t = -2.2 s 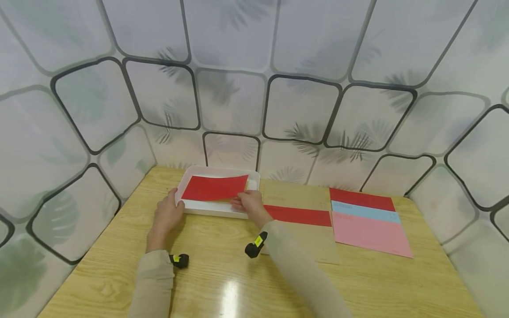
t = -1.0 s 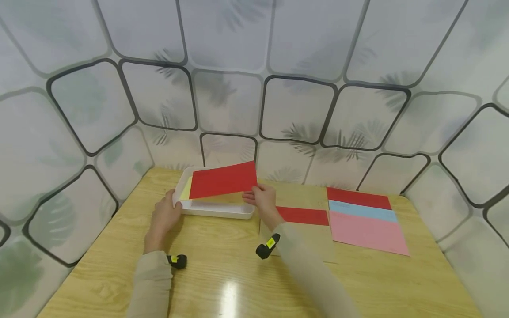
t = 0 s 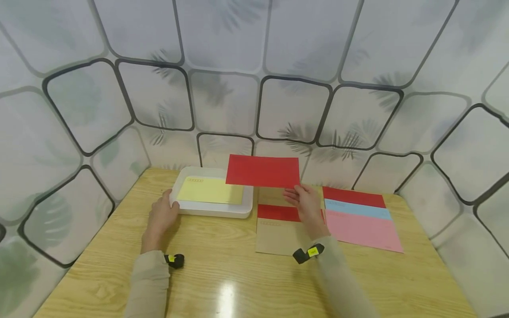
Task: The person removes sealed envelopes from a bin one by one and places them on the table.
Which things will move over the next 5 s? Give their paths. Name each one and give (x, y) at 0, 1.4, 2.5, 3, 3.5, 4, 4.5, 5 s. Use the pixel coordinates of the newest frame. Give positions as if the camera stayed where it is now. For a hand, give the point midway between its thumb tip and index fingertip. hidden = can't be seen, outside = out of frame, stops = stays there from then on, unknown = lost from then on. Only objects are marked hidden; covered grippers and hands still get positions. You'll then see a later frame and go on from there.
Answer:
red envelope: (262, 171) (356, 205) (373, 237) (371, 242) stops
right hand: (295, 183) (390, 225) (412, 250) (413, 256) stops

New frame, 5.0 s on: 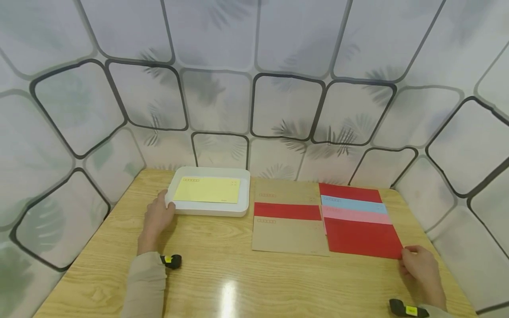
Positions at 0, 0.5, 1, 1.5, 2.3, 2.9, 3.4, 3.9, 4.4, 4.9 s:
right hand: (405, 251) (403, 247) (381, 235) (350, 225) (290, 202) (251, 187) (234, 191) (230, 195) (228, 195) (232, 193)

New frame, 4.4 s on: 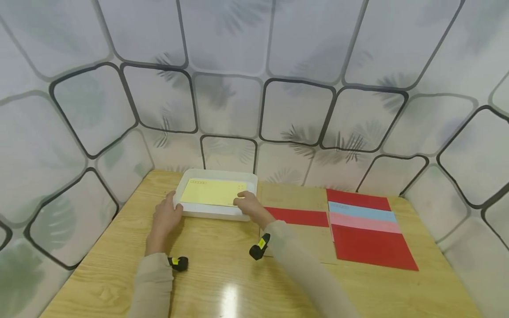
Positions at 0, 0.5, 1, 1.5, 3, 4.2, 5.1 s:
yellow envelope: (214, 193) (213, 193) (213, 190) (213, 188) (272, 203) (297, 249) (298, 254)
right hand: (236, 198) (239, 196) (240, 196) (241, 196) (309, 221) (337, 260) (341, 266)

